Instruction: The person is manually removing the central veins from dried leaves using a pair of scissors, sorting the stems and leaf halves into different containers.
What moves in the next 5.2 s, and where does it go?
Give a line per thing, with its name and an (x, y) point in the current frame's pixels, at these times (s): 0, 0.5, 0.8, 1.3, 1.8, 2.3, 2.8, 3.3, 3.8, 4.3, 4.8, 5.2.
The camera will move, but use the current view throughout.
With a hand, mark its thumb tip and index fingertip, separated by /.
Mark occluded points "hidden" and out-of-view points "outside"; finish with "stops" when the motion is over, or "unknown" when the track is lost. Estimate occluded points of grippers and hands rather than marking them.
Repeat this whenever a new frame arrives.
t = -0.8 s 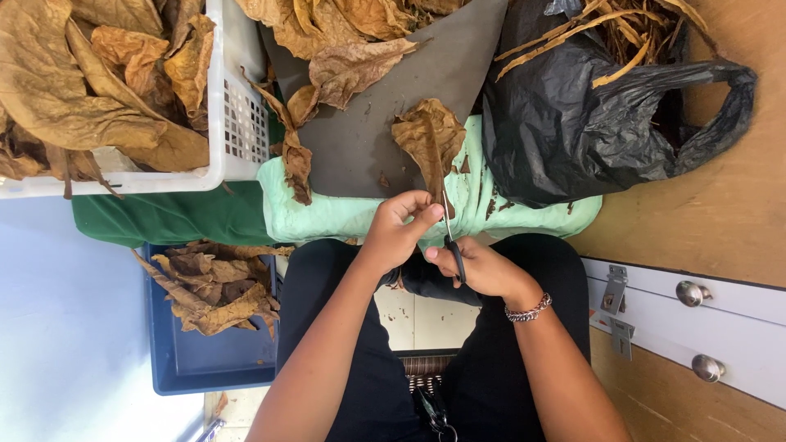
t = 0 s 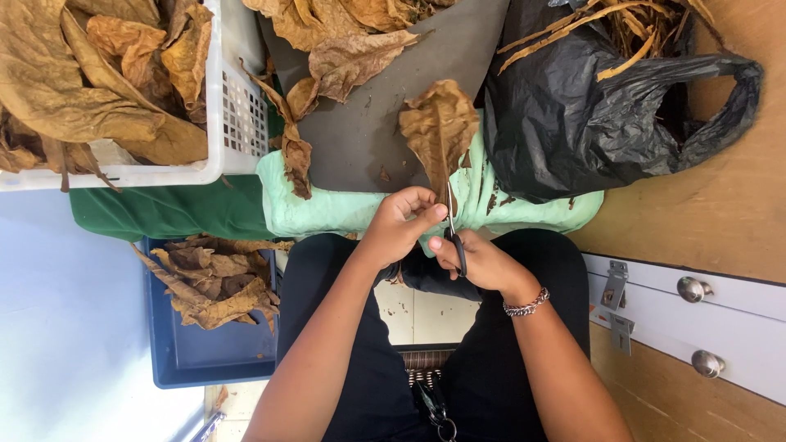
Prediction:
small brown dried leaf: (440, 129) (437, 142) (428, 145) (435, 149) (436, 147) (434, 146) (433, 146) (436, 156) (442, 158) (438, 154) (440, 149) (458, 142)
left hand: (446, 209)/(439, 208) (442, 201)/(435, 204) (439, 204)/(434, 206) (451, 203)/(440, 216) (451, 210)/(440, 219) (442, 203)/(430, 220) (447, 203)/(428, 220) (441, 194)/(429, 211) (446, 201)/(426, 220) (442, 203)/(428, 221) (445, 207)/(421, 189) (448, 241)/(449, 232)
right hand: (427, 238)/(456, 269) (425, 243)/(459, 271) (424, 244)/(459, 271) (426, 244)/(460, 271) (428, 242)/(461, 270) (428, 245)/(462, 271) (429, 243)/(460, 272) (426, 257)/(463, 276) (425, 253)/(461, 276) (428, 245)/(460, 270) (430, 243)/(462, 269) (437, 233)/(462, 267)

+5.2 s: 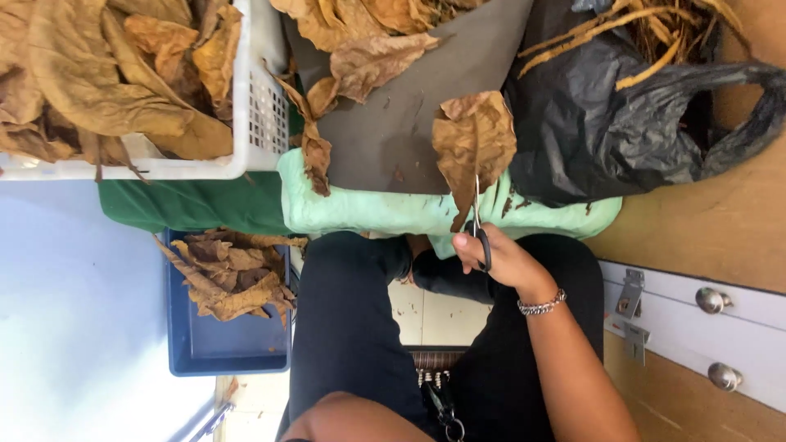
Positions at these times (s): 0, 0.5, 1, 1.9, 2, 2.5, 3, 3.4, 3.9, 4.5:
small brown dried leaf: (474, 144) (472, 148) (480, 143) (456, 147) (452, 146) (459, 153) (464, 155) (466, 157) (454, 141) (448, 140)
left hand: (462, 242)/(464, 232) (480, 186)/(478, 178) (482, 167)/(463, 157) (464, 181)/(465, 173) (461, 181)/(464, 170) (455, 190)/(459, 175) (464, 190)/(472, 172) (469, 192)/(470, 180) (457, 179)/(458, 163) (445, 184)/(449, 181)
right hand: (450, 234)/(474, 268) (448, 235)/(474, 270) (450, 238)/(475, 270) (447, 246)/(476, 268) (447, 252)/(476, 270) (446, 251)/(469, 272) (446, 242)/(476, 270) (447, 238)/(479, 269) (448, 250)/(475, 271) (452, 252)/(480, 274)

